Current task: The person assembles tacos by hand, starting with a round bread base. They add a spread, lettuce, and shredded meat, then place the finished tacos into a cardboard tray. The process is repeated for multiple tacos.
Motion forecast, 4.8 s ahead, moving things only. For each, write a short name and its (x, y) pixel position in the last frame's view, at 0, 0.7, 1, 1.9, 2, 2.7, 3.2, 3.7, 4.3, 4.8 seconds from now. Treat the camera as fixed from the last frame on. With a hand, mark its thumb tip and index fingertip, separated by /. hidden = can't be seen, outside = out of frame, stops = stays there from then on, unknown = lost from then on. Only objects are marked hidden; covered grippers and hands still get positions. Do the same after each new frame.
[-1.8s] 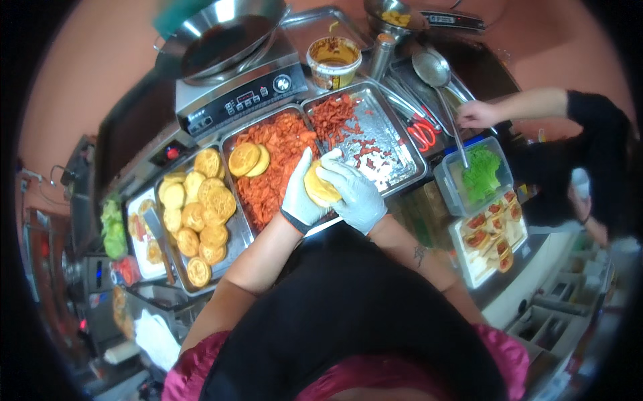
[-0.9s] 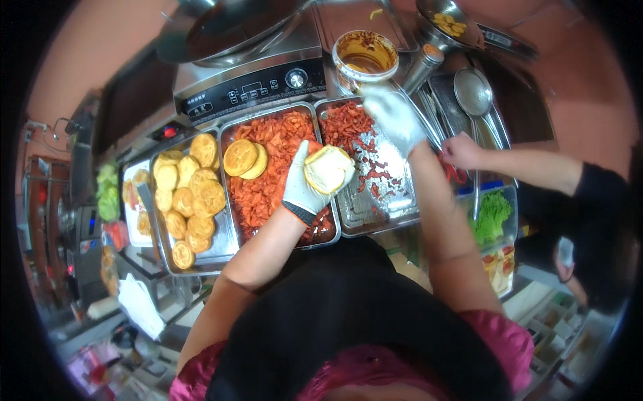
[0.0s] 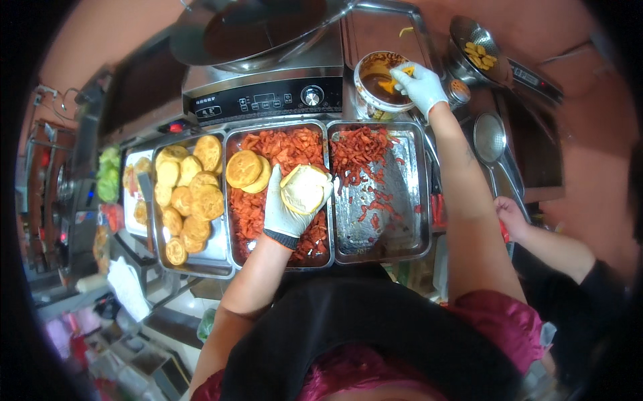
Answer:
round split bread bun: (304, 189) (316, 146) (315, 165) (314, 173) (314, 174) (297, 191) (301, 194) (316, 197) (355, 233) (376, 261)
orange-handled sauce brush: (398, 78) (374, 150) (338, 194) (331, 196) (335, 185) hidden hidden hidden hidden hidden
large green lettuce leaf: hidden hidden hidden hidden hidden hidden hidden (476, 260) (475, 270) (413, 226)
left hand: (275, 167)/(310, 163) (285, 134)/(318, 122) (283, 140)/(322, 138) (288, 158)/(316, 150) (288, 159)/(316, 149) (274, 171)/(302, 168) (292, 169)/(314, 177) (311, 170)/(328, 179) (357, 198)/(379, 209) (389, 236)/(411, 239)
right hand: (391, 75)/(392, 76) (405, 158)/(397, 146) (355, 209)/(350, 194) (335, 206)/(334, 192) (342, 194)/(342, 180) (411, 160)/(406, 153) (461, 271)/(463, 266) (489, 262)/(490, 262) (472, 277)/(484, 271) (414, 236)/(434, 223)

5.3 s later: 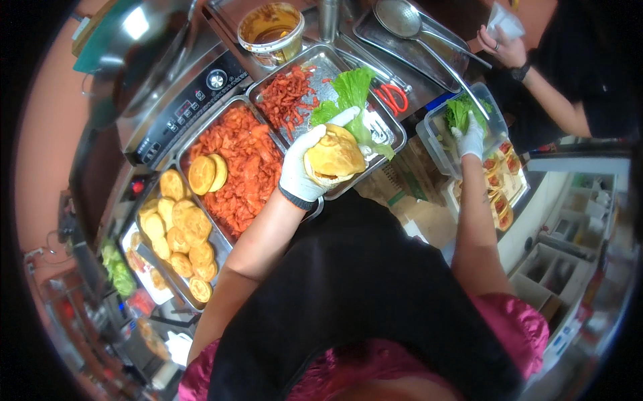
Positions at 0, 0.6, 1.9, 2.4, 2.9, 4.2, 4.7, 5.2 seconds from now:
round split bread bun: (335, 156) (341, 155) (279, 173) (273, 178) (254, 200) (259, 178) (275, 153) (282, 150)
large green lettuce leaf: (348, 103) (351, 98) (282, 155) (270, 189) (252, 210) (257, 190) (274, 169) (282, 171)
handful of red shredded meat: hidden hidden hidden hidden hidden (310, 129) (279, 154) (282, 156)
left hand: (317, 125)/(356, 114) (321, 124)/(360, 110) (249, 158)/(273, 140) (247, 170)/(271, 153) (225, 197)/(243, 181) (223, 178)/(250, 156) (245, 149)/(268, 132) (257, 144)/(276, 128)
right hand: (459, 129)/(470, 114) (372, 121)/(359, 122) (297, 173)/(286, 163) (285, 201)/(275, 179) (315, 84)/(305, 73) (312, 128)/(308, 122) (278, 155)/(269, 146) (280, 154)/(273, 143)

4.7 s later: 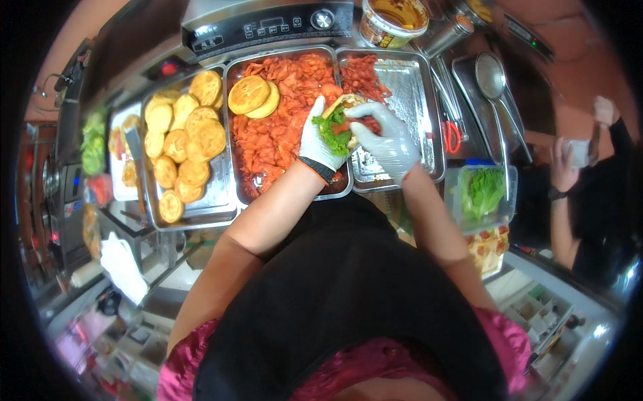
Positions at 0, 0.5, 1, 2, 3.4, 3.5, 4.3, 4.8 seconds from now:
round split bread bun: (343, 120) (352, 121) (353, 125) (364, 127) (363, 125) (364, 126) (424, 193) (475, 242)
large green lettuce leaf: (332, 133) (339, 140) (345, 141) (347, 147) (340, 134) (340, 135) (401, 189) (471, 235)
handful of red shredded meat: (357, 125) (359, 128) (363, 126) (360, 135) (362, 126) (363, 128) (423, 193) (479, 241)
left hand: (317, 98)/(350, 98) (332, 101)/(360, 99) (334, 101)/(361, 97) (344, 107)/(375, 109) (348, 99)/(366, 100) (354, 104)/(371, 104) (422, 175)/(433, 179) (486, 224)/(487, 230)
right hand: (355, 125)/(353, 112) (356, 125)/(360, 112) (359, 124)/(359, 105) (368, 143)/(361, 131) (384, 108)/(375, 93) (387, 111)/(378, 93) (433, 206)/(451, 170) (473, 238)/(494, 228)

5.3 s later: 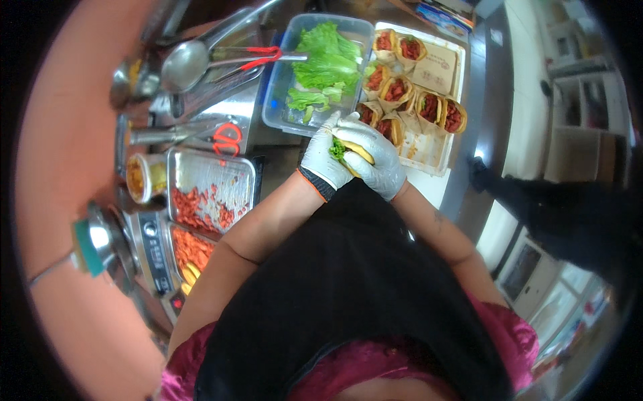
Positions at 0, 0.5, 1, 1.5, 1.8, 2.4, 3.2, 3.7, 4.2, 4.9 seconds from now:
round split bread bun: (353, 152) (398, 110) (457, 110) (462, 127) (461, 141) (425, 133) (431, 133) (423, 135) (422, 138) (422, 166)
large green lettuce leaf: (338, 151) (388, 101) (465, 97) (466, 116) (469, 125) (438, 120) (426, 123) (411, 121) (411, 125) (415, 153)
handful of red shredded meat: (349, 143) (401, 114) (441, 125) (478, 138) hidden hidden (434, 135) (423, 127) (419, 131) (421, 167)
brown paper sleeve: (435, 68) (435, 68) (435, 68) (439, 61) (397, 114) (394, 121) (424, 121) (430, 135) (429, 139) (431, 162)
left hand: (336, 111)/(351, 114) (388, 78)/(410, 94) (437, 78)/(440, 69) (445, 74)/(447, 75) (399, 110)/(397, 105) (391, 123)/(389, 120) (404, 128)/(407, 121) (423, 143)/(427, 129) (422, 147)/(423, 132) (424, 164)/(416, 148)
right hand: (348, 152)/(341, 133) (380, 137)/(392, 92) (459, 117)/(467, 103) (457, 134)/(469, 126) (466, 146)/(468, 132) (427, 132)/(431, 122) (412, 135)/(434, 131) (429, 151)/(437, 141) (430, 148)/(435, 146) (436, 166)/(433, 165)

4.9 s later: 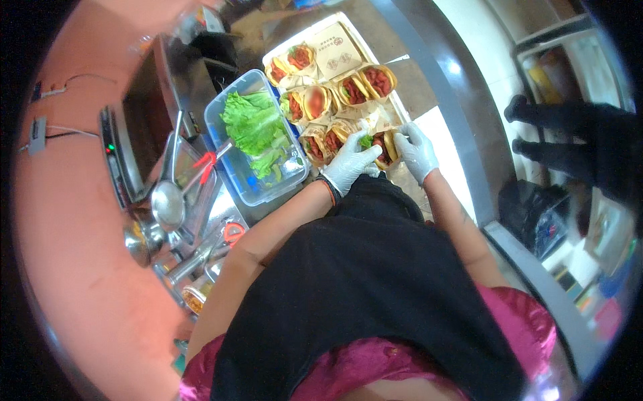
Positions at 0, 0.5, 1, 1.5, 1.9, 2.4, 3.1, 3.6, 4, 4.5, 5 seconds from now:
round split bread bun: (381, 148) (358, 128) (347, 128) (353, 130) stops
round split bread bun: hidden hidden hidden hidden (269, 358) (279, 362) (278, 385) (288, 393) (279, 399) (263, 379) (247, 362)
round yellow bread bun: hidden hidden hidden hidden (284, 343) (284, 343) (279, 345) (288, 346) (296, 346) (305, 347) (305, 347)
large green lettuce leaf: (367, 142) (346, 126) (339, 125) (343, 128) (343, 128) hidden hidden hidden hidden hidden hidden
handful of red shredded meat: (381, 149) (357, 128) (351, 128) (357, 133) (357, 133) (357, 133) hidden hidden hidden hidden hidden
brown paper sleeve: (386, 138) (363, 123) (351, 121) (357, 124) (357, 124) (357, 124) hidden hidden hidden hidden hidden
left hand: (380, 146)/(370, 133) (351, 133)/(343, 126) (361, 139)/(352, 127) (306, 167)/(312, 157) (283, 263)/(286, 250) (288, 344)/(282, 348) (285, 358)/(282, 355) (294, 364)/(294, 363) (292, 375)/(286, 368) (267, 353)/(259, 340) (258, 344)/(248, 331)
right hand: (396, 136)/(396, 135) (367, 116)/(371, 114) (359, 134)/(364, 115) (368, 133)/(370, 116) (313, 164)/(295, 155) (286, 239)/(274, 243) (297, 357)/(272, 354) (293, 355)/(286, 355) (288, 361)/(280, 364) (267, 344)/(261, 347) (204, 296)/(198, 297)

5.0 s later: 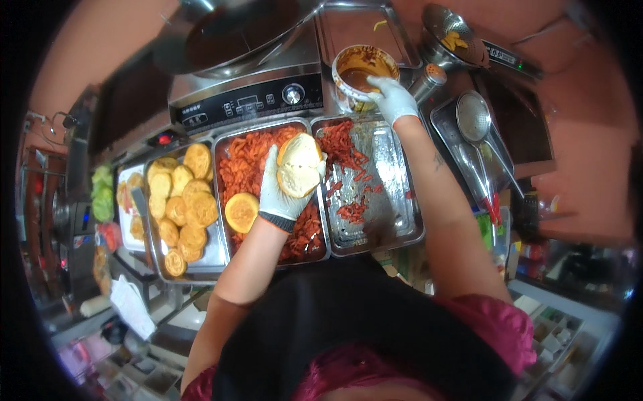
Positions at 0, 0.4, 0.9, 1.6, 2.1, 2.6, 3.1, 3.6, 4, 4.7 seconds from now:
round split bread bun: (298, 165) (292, 160) (286, 156) (264, 166) (279, 176) (272, 179) (304, 184) (359, 189) (378, 190) (375, 208)
orange-handled sauce brush: hidden (369, 80) (383, 82) (299, 177) (297, 164) (373, 76) (374, 83) (375, 89) (375, 89) hidden
small green lettuce leaf: hidden hidden hidden hidden hidden hidden hidden (468, 230) (471, 237) (376, 196)
left hand: (273, 148)/(304, 140) (267, 146)/(298, 137) (267, 141)/(292, 128) (249, 144)/(278, 134) (270, 153)/(291, 142) (260, 159)/(283, 148) (270, 160)/(295, 154) (316, 156)/(336, 159) (329, 157)/(352, 164) (354, 169)/(382, 174)
right hand: (372, 91)/(370, 77) (367, 81)/(365, 80) (389, 83)/(385, 75) (323, 190)/(317, 176) (312, 169)/(308, 152) (382, 80)/(379, 71) (441, 208)/(443, 198) (442, 234)/(451, 229) (465, 240)/(465, 239) (383, 212)/(388, 203)

